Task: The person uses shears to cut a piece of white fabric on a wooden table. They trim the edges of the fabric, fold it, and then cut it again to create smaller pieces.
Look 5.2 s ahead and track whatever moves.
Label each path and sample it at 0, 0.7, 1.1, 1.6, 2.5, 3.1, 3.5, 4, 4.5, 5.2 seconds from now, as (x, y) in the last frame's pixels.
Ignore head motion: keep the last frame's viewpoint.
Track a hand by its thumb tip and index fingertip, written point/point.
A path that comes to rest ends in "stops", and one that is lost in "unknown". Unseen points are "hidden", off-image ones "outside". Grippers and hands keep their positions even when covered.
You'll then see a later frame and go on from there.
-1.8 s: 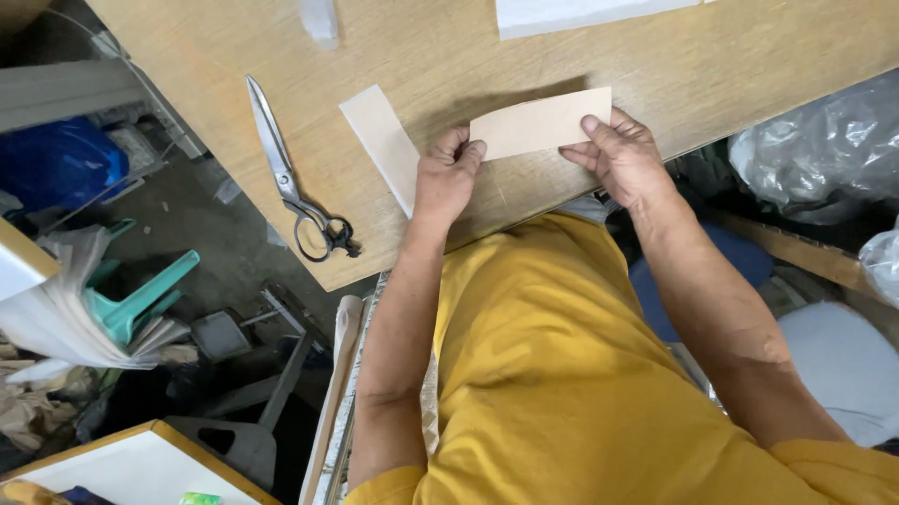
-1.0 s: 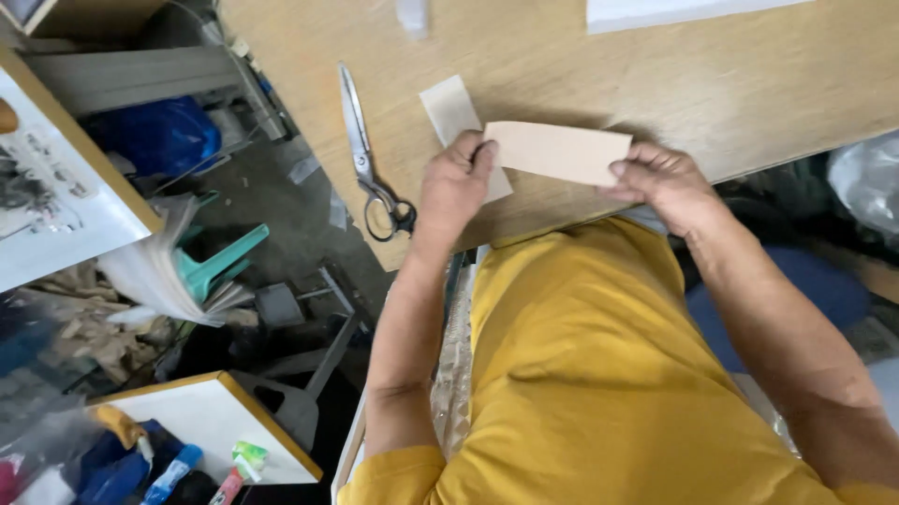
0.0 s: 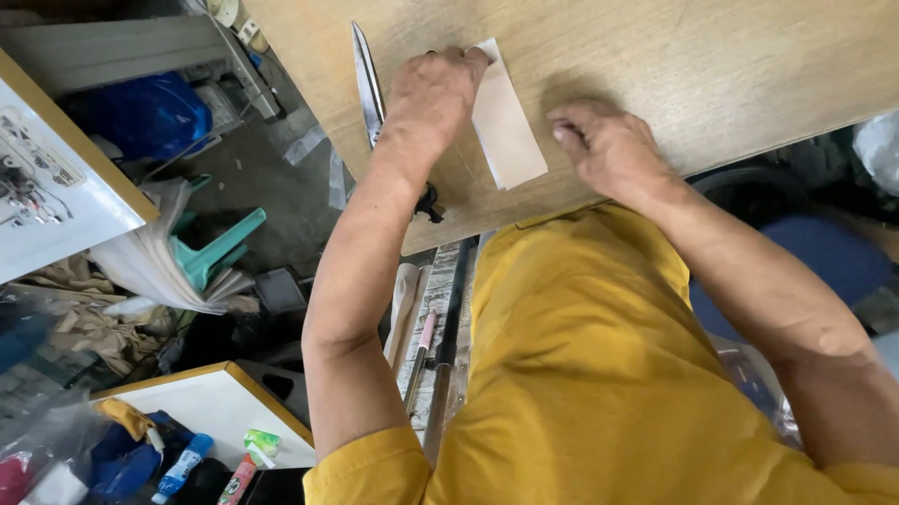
large beige rectangular pattern piece: (507, 126) (499, 131) (499, 122) (498, 134) (867, 13) outside outside outside outside outside
pale rectangular fabric piece: (490, 151) (489, 62) hidden hidden hidden hidden hidden hidden hidden hidden
left hand: (439, 86)/(470, 68) (473, 88)/(466, 99) (455, 71)/(460, 51) (487, 86)/(483, 60) outside outside outside outside outside outside
right hand: (558, 137)/(548, 120) (511, 150)/(516, 152) (507, 152)/(528, 162) (594, 134)/(606, 134) outside outside outside outside outside outside

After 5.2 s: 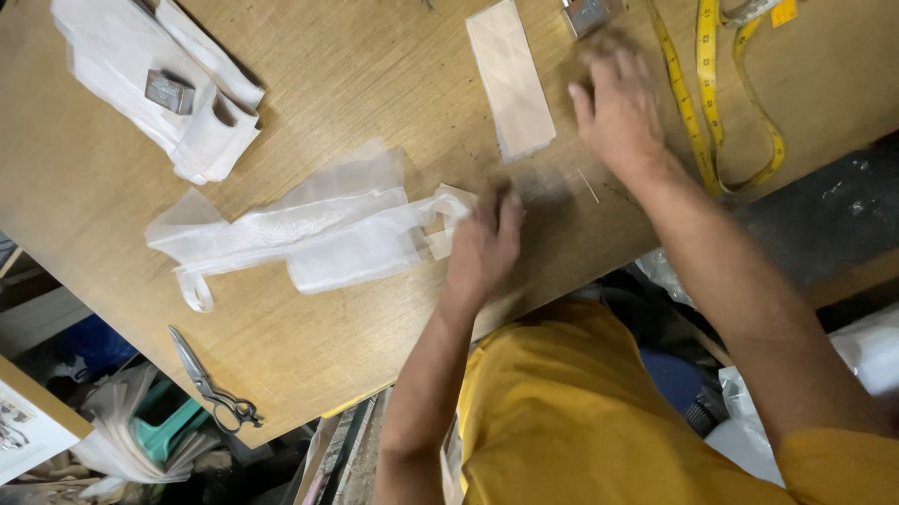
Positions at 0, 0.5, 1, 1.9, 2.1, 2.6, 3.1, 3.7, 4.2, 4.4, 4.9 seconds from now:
metal padlock: (587, 14) (522, 56) (519, 92) hidden hidden hidden hidden hidden hidden hidden hidden
long sheer white fabric: (312, 231) (312, 231) (312, 231) (312, 231) (312, 231) (316, 231) (324, 222) (325, 226) (332, 209) stops
left hand: (515, 198)/(511, 207) (476, 306)/(482, 300) (474, 308)/(477, 311) (334, 353)/(337, 339) (306, 326)/(303, 309) (292, 287)/(279, 268) (344, 311)/(325, 281) (347, 307)/(331, 273) (323, 246)/(306, 224) (321, 243)/(306, 221) (301, 240)/(309, 235)
right hand: (564, 86)/(579, 53) (518, 79)/(541, 29) (568, 199)/(572, 169) (426, 292)/(423, 284) (387, 265)/(376, 258) (345, 322)/(335, 303) (345, 296)/(338, 264) (358, 272)/(356, 236) (344, 274)/(341, 241) (340, 270)/(339, 239) (382, 233)/(368, 205)

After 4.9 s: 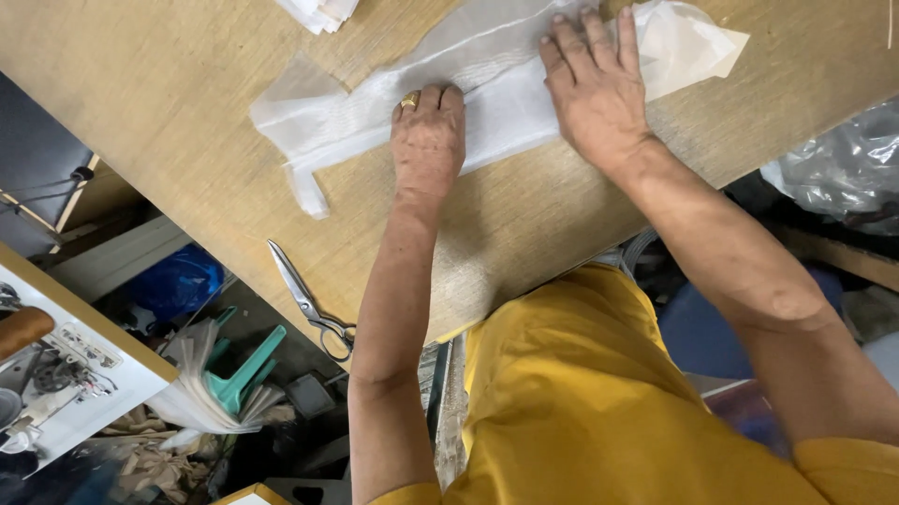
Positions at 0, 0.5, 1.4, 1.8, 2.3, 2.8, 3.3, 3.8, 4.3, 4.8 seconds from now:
long sheer white fabric: (464, 79) (460, 77) (461, 81) (457, 77) (451, 88) (454, 93) (453, 89) (451, 88) (437, 105) (435, 100)
left hand: (441, 107)/(451, 98) (437, 105)/(450, 94) (432, 106)/(446, 93) (440, 105)/(447, 95) (531, 185)/(503, 138) (474, 179)/(444, 139) (467, 155)/(446, 117) (468, 159)/(442, 119) (452, 170)/(426, 132) (474, 161)/(451, 120)
right hand: (549, 86)/(536, 43) (493, 142)/(490, 95) (590, 104)/(612, 77) (495, 128)/(497, 83) (499, 123)/(501, 84) (501, 132)/(501, 87) (477, 152)/(471, 104) (515, 134)/(506, 83) (495, 149)/(495, 98) (492, 147)/(491, 96)

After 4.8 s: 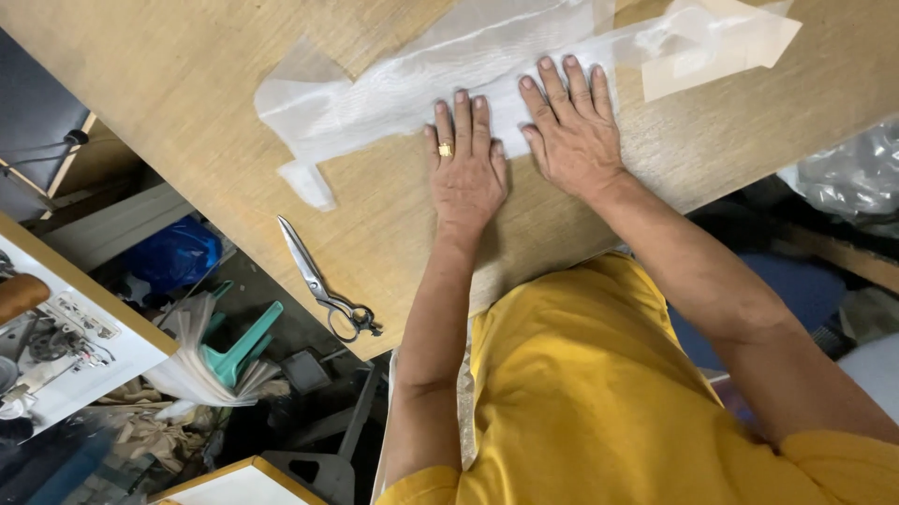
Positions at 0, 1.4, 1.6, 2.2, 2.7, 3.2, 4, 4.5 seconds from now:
small beige strip: (681, 72) (689, 48) (679, 78) (654, 157) (677, 167) (638, 201) (647, 163) (609, 176)
small beige strip: (756, 28) hidden hidden (685, 108) (674, 131) (637, 161) hidden hidden
left hand: (500, 143)/(480, 98) (694, 117)/(693, 67) (698, 87)/(696, 32) (637, 203)/(629, 163) (654, 167)/(652, 124) (614, 199)/(608, 189) (614, 157)/(611, 145) (606, 191)/(598, 170)
right hand: (521, 129)/(524, 74) (708, 18)/outside (707, 10)/(708, 1) (699, 40)/outside (686, 115)/(684, 104) (666, 202)/(668, 183) (670, 181)/(689, 150) (622, 180)/(627, 172)

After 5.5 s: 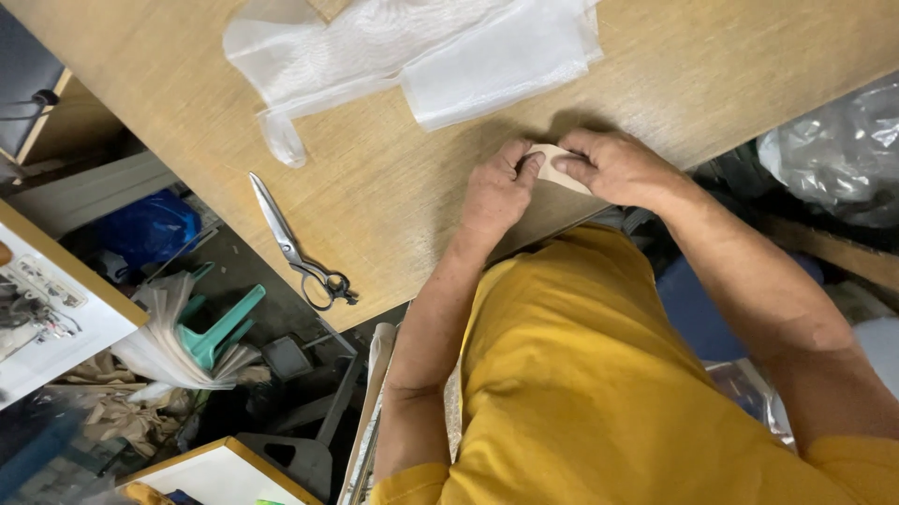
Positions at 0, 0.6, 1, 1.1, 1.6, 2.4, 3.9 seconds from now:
small beige strip: (559, 167) (487, 98) (472, 85) (470, 86) (478, 83) (478, 81) (467, 86)
left hand: (542, 158)/(538, 150) (454, 115)/(454, 114) (442, 96)/(428, 95) (441, 97)/(428, 98) (440, 95)/(424, 101) (434, 92)/(424, 98) (419, 114)/(413, 97)
right hand: (560, 166)/(555, 158) (517, 83)/(514, 83) (494, 72)/(502, 60) (495, 71)/(501, 60) (518, 73)/(503, 37) (523, 87)/(516, 28) (516, 97)/(516, 39)

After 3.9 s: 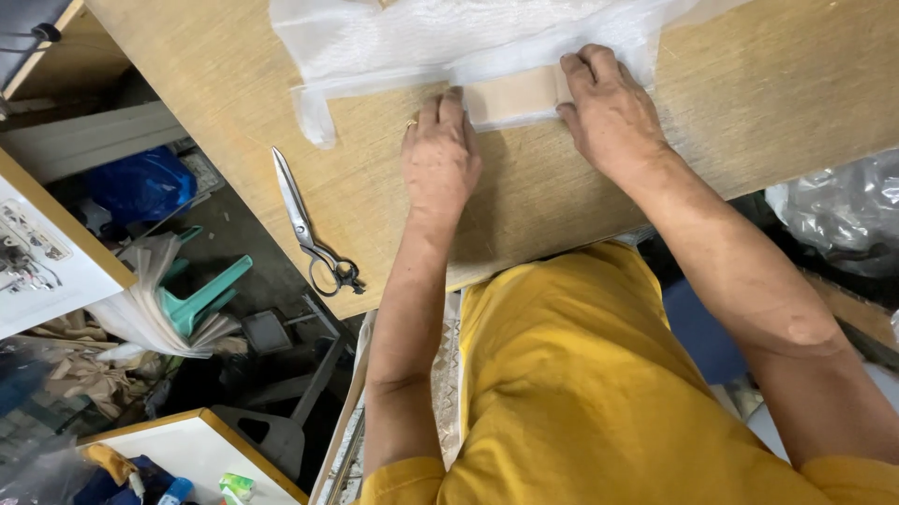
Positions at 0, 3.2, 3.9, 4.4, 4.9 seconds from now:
small beige strip: (513, 95) (532, 72) (528, 76) (526, 78) (521, 74)
left hand: (460, 117)/(456, 99) (479, 110)/(481, 91) stops

